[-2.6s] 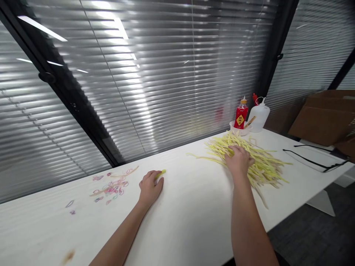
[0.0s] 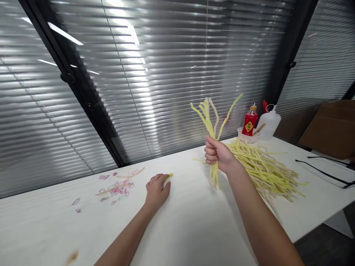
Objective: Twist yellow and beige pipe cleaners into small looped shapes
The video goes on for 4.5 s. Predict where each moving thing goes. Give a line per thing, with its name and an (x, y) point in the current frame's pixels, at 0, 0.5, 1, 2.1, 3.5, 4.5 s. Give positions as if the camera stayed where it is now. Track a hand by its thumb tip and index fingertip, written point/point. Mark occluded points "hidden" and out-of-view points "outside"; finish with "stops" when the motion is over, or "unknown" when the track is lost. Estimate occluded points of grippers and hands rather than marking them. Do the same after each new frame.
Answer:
bunch of yellow and beige pipe cleaners: (213, 142) (190, 157) (182, 176) (182, 165) (178, 170) (180, 165)
short folded yellow pipe cleaner: (168, 177) (178, 189) (178, 188) (172, 181) stops
left hand: (168, 182)/(170, 176) (175, 189)/(181, 187) (178, 190)/(182, 186) (170, 182)/(172, 179) (173, 184)/(171, 168) (162, 177)/(158, 167)
right hand: (205, 137)/(215, 148) (189, 162)/(191, 163) (188, 181)/(189, 171) (183, 171)/(182, 172) (183, 169)/(181, 171) (185, 167)/(187, 167)

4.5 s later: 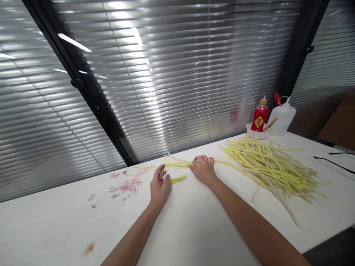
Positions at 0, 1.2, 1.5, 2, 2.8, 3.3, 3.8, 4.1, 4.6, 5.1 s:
yellow pipe cleaner: hidden (190, 169) (184, 180) (177, 185) (176, 182) (173, 178) (169, 178) (167, 176) (174, 179) (179, 178)
left hand: (168, 175)/(165, 166) (178, 182)/(176, 168) (174, 177)/(176, 174) (174, 177)/(176, 181) (176, 177)/(178, 177) (175, 178)/(177, 178) (176, 178)/(179, 178) (175, 177)/(178, 179) (177, 179)/(177, 186) (181, 184)/(177, 193)
right hand: (191, 165)/(193, 165) (181, 169)/(179, 169) (179, 175)/(177, 176) (178, 181)/(176, 182) (178, 181)/(178, 184) (178, 177)/(180, 178) (179, 177)/(181, 179) (179, 178)/(182, 180) (181, 177)/(180, 178) (178, 172)/(181, 178)

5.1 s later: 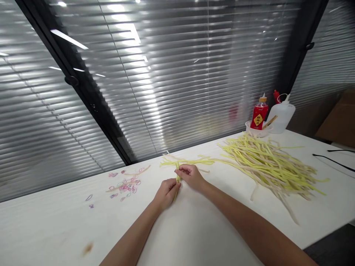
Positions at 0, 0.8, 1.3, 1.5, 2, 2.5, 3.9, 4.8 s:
yellow pipe cleaner: (178, 177) (180, 170) (180, 171) (177, 173) (175, 175) stops
left hand: (180, 183)/(176, 192) (177, 178)/(181, 179) (176, 179)/(176, 186) (175, 178)/(174, 186) (175, 177)/(173, 186) (175, 177)/(177, 183) (172, 174)/(176, 174) (176, 177)/(178, 183)
right hand: (177, 171)/(180, 177) (179, 165)/(181, 168) (180, 167)/(181, 162) (181, 169)/(182, 157) (178, 174)/(176, 176) (179, 175)/(178, 177) (179, 170)/(177, 171) (176, 174)/(174, 174)

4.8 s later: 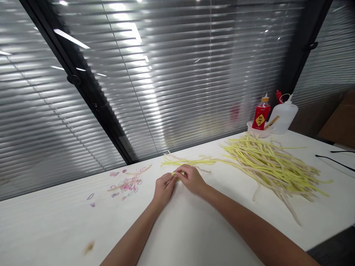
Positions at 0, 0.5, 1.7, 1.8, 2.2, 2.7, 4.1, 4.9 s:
left hand: (177, 176)/(179, 183) (174, 175)/(175, 167) (175, 174)/(175, 169) (176, 176)/(178, 171) (177, 175)/(179, 178) (176, 175)/(178, 179) (179, 178)/(182, 172) (180, 178)/(183, 173)
right hand: (178, 173)/(175, 174) (177, 175)/(173, 171) (180, 170)/(177, 167) (181, 170)/(178, 165) (181, 169)/(179, 162) (178, 171)/(182, 177) (180, 169)/(182, 171) (179, 170)/(181, 175)

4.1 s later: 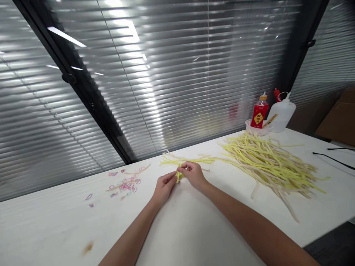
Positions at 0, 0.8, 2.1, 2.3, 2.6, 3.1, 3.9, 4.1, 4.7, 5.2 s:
yellow pipe cleaner: (179, 175) (178, 177) (180, 174) (179, 175) (178, 175) (182, 173) (178, 171) (177, 168) (176, 167) (178, 174)
left hand: (177, 177)/(181, 171) (178, 177)/(182, 173) (180, 178)/(183, 182) (180, 178)/(182, 182) (179, 177)/(182, 180) (180, 179)/(179, 171) (179, 179)/(182, 179) (178, 176)/(182, 175) (178, 175)/(182, 173) (179, 177)/(179, 184)
right hand: (178, 169)/(180, 171) (178, 169)/(180, 174) (179, 167)/(181, 174) (178, 168)/(180, 174) (177, 169)/(178, 174) (183, 162)/(187, 169) (175, 173)/(181, 175) (175, 172)/(178, 168) (177, 171)/(177, 170) (178, 169)/(179, 169)

